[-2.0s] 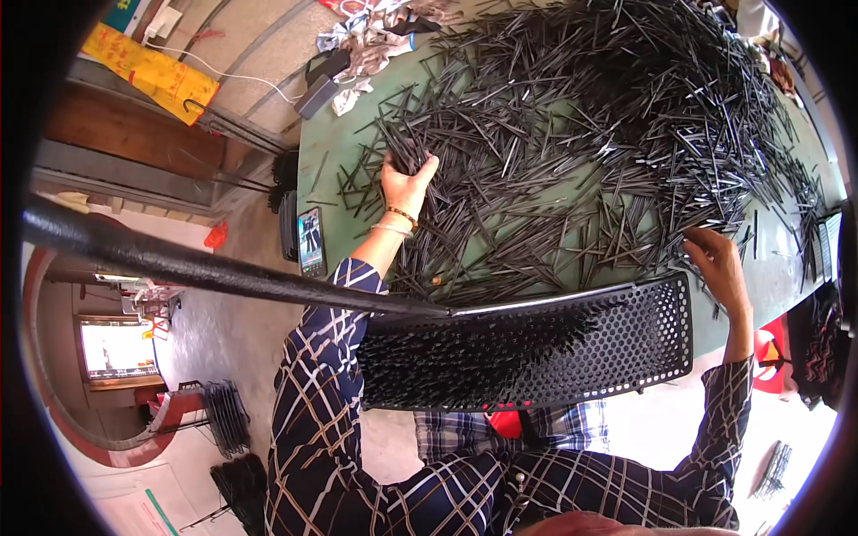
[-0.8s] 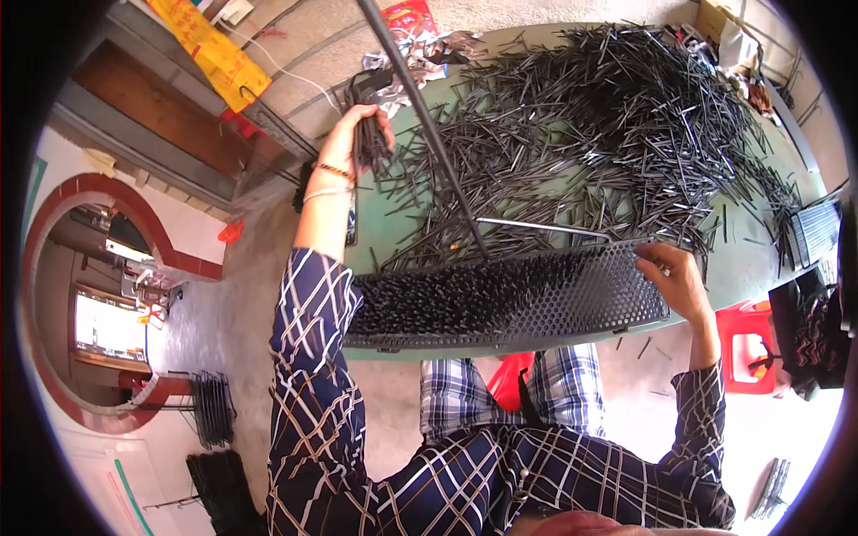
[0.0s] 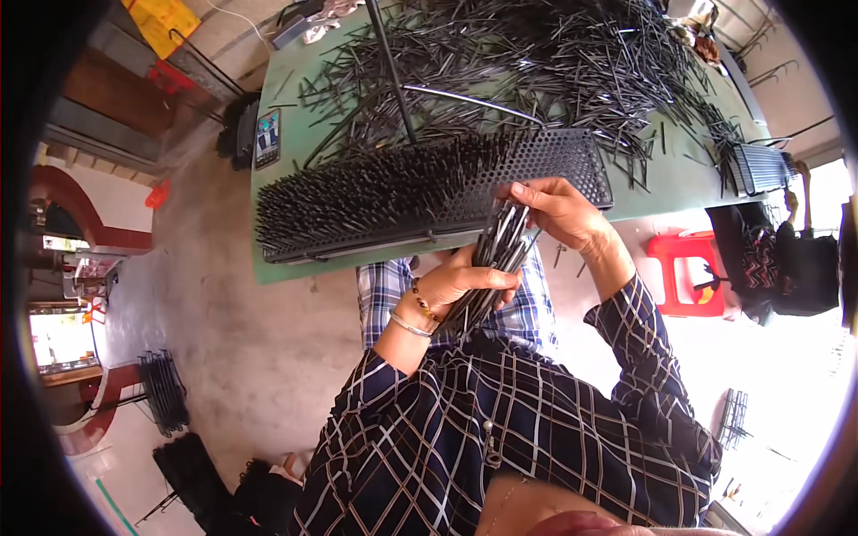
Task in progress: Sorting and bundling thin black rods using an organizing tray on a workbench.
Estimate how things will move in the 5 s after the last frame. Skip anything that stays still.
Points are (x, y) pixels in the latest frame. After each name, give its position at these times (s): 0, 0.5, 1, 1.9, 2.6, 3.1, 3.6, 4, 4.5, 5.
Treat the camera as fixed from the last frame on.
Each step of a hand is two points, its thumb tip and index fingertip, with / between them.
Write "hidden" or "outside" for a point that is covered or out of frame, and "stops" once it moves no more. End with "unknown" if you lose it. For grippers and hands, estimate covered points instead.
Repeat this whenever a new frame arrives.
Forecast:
bundle of thin black rods: (492, 261) (523, 254) (504, 268) (478, 271) (507, 248) (505, 233) (523, 213) (534, 236) (528, 240) (522, 231)
left hand: (510, 277)/(520, 262) (544, 265)/(547, 259) (528, 266)/(529, 260) (492, 270)/(503, 257) (523, 238)/(532, 233) (527, 225)/(534, 221) (560, 219)/(553, 201) (545, 237)/(555, 230) (547, 254)/(548, 244) (540, 235)/(545, 230)
right hand: (514, 184)/(499, 197) (539, 180)/(525, 180) (544, 113)/(543, 106) (514, 220)/(494, 207) (541, 123)/(545, 101) (553, 139)/(547, 127) (570, 215)/(543, 194) (566, 194)/(552, 205) (553, 216)/(548, 215) (558, 196)/(550, 189)

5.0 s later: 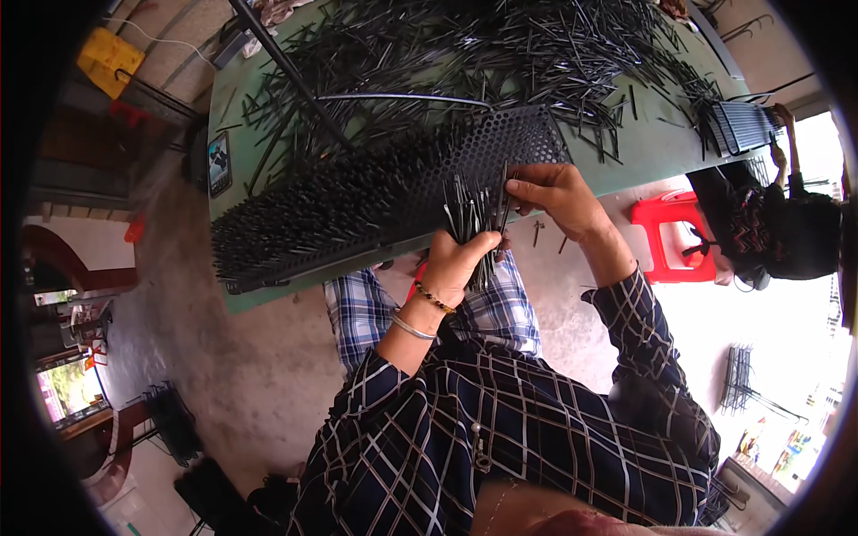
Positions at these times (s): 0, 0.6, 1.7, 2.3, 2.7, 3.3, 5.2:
right hand: (511, 185)/(504, 177) (519, 92)/(516, 83) (506, 95)/(503, 87) (501, 108)/(498, 100) (497, 113)/(496, 104) (491, 192)/(499, 202) (525, 93)/(522, 82)

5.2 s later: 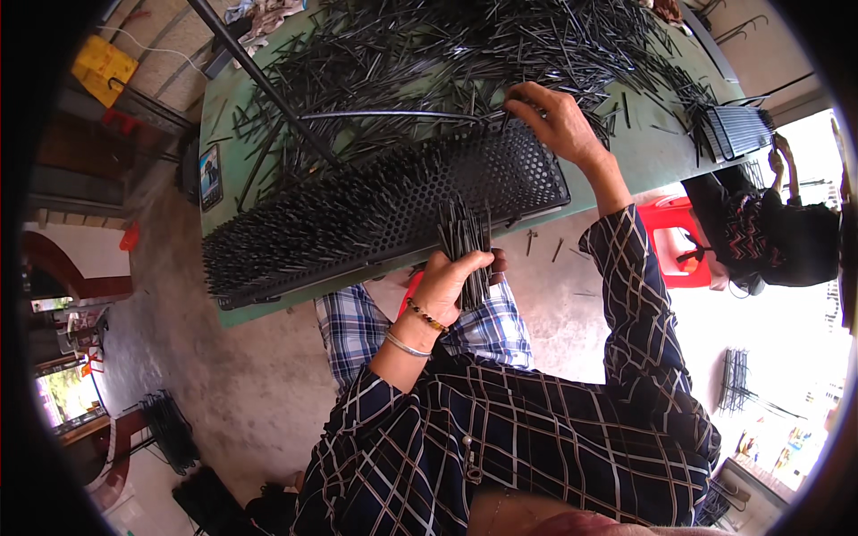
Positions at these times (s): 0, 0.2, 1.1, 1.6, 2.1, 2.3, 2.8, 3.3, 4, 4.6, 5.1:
right hand: (515, 107)/(512, 96) (509, 106)/(510, 93) (498, 119)/(496, 94) (505, 117)/(505, 95) (510, 110)/(510, 88) (500, 122)/(496, 102) (505, 127)/(510, 119) (527, 141)/(524, 134) (516, 117)/(521, 101) (515, 118)/(519, 104) (503, 175)/(509, 167)

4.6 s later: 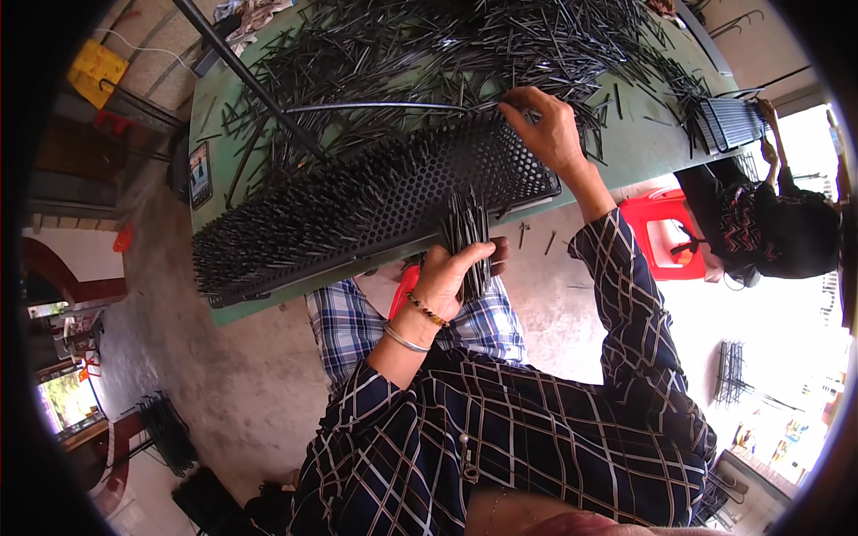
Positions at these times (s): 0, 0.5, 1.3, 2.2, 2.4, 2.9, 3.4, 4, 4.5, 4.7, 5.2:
right hand: (506, 109)/(510, 95) (494, 166)/(500, 159) (539, 81)/(538, 71) (533, 96)/(533, 87) (524, 103)/(527, 91) (521, 104)/(524, 95) (494, 172)/(498, 171) (556, 80)/(558, 72) (541, 93)/(543, 85) (531, 106)/(536, 97) (489, 189)/(496, 187)

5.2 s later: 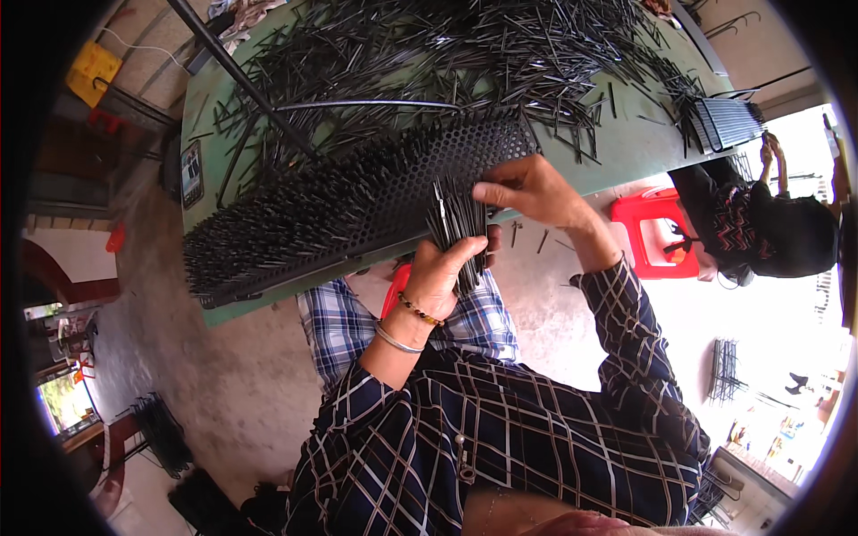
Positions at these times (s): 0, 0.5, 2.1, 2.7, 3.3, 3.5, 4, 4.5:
right hand: (482, 188)/(489, 185) (477, 179)/(483, 188) (481, 112)/(470, 104) (480, 106)/(470, 97) (467, 114)/(461, 100) (465, 112)/(458, 98) (458, 115)/(449, 99) (466, 114)/(462, 95)

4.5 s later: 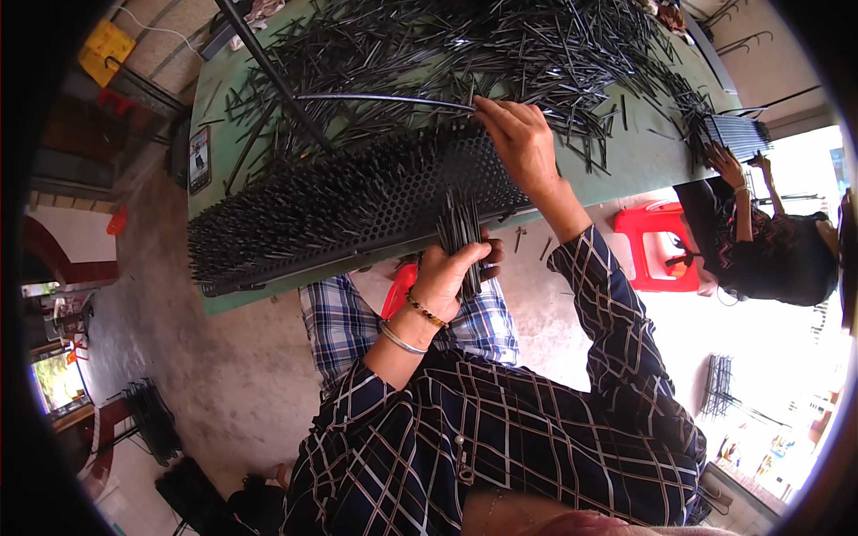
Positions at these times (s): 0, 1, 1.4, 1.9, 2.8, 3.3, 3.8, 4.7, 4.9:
right hand: (481, 119)/(478, 100) (476, 192)/(477, 193) (516, 125)/(507, 123) (507, 98)/(509, 86) (502, 115)/(509, 107) (496, 137)/(505, 126) (487, 189)/(487, 195) (523, 101)/(525, 87) (526, 103)/(526, 89)

